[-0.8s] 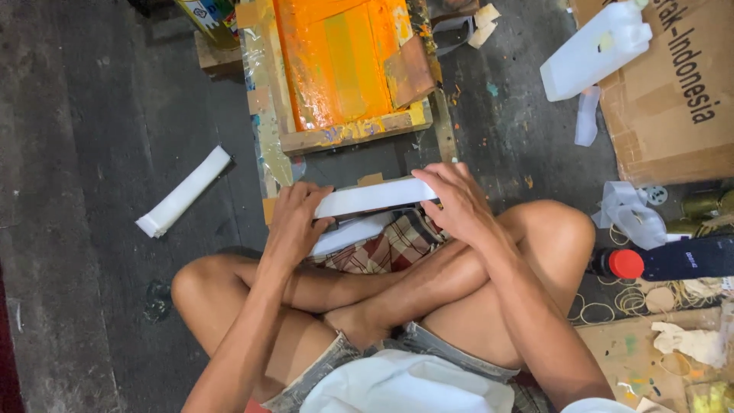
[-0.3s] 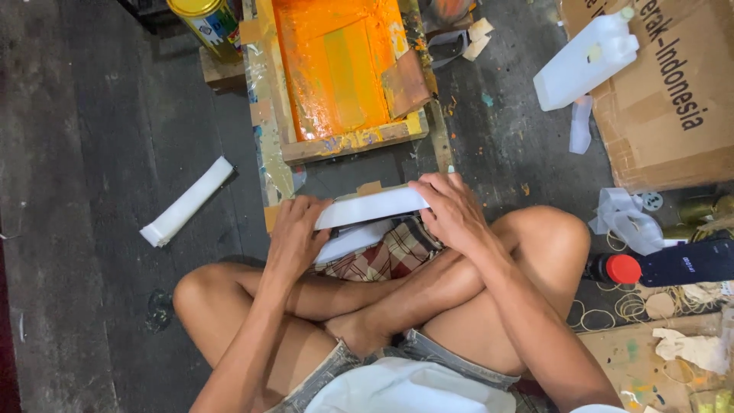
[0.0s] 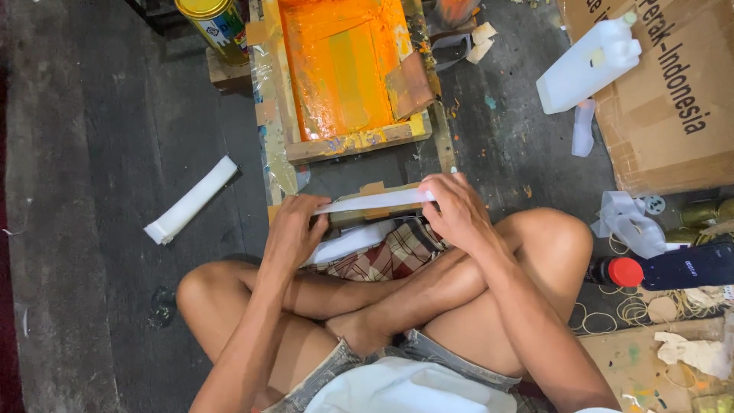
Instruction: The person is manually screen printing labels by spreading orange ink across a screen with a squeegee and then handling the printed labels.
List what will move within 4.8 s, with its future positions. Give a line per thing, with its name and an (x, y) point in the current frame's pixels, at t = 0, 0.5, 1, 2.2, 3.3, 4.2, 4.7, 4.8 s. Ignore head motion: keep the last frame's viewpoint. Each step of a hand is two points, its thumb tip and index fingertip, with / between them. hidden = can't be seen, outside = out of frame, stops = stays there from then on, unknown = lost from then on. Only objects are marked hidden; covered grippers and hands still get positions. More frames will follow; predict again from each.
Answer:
wooden squeegee: (411, 85) (411, 85) (411, 85) (411, 85) (411, 85) (340, 26) (335, 72) (338, 95)
left hand: (322, 218)/(330, 200) (321, 209)/(325, 203) (323, 209)/(324, 194) (312, 209)/(319, 202) (332, 218)/(318, 181) (288, 70)/(276, 74) (291, 69)/(275, 69) (292, 76)/(273, 71)
right hand: (429, 202)/(418, 192) (422, 194)/(421, 188) (423, 195)/(423, 168) (441, 189)/(433, 186) (421, 209)/(415, 169) (358, 41)/(353, 29) (350, 87)/(343, 76) (352, 105)/(344, 97)

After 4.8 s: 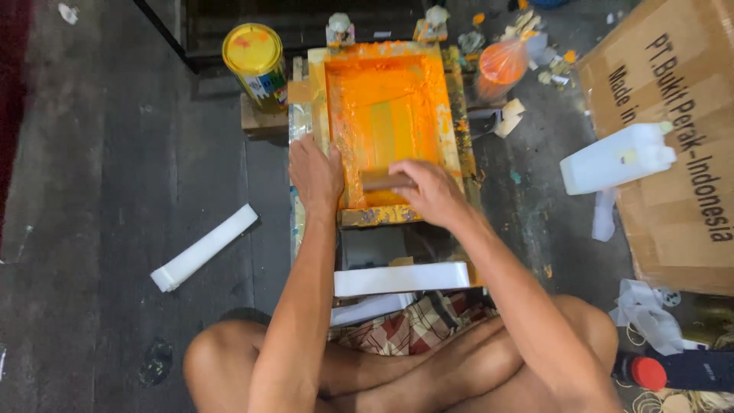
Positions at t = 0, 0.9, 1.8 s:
wooden squeegee: (388, 181) (381, 122) (397, 194)
left hand: (332, 146)/(314, 138) (318, 143)/(317, 143) (314, 167)/(317, 170)
right hand: (394, 184)/(387, 176) (391, 139)/(395, 113) (411, 194)/(400, 175)

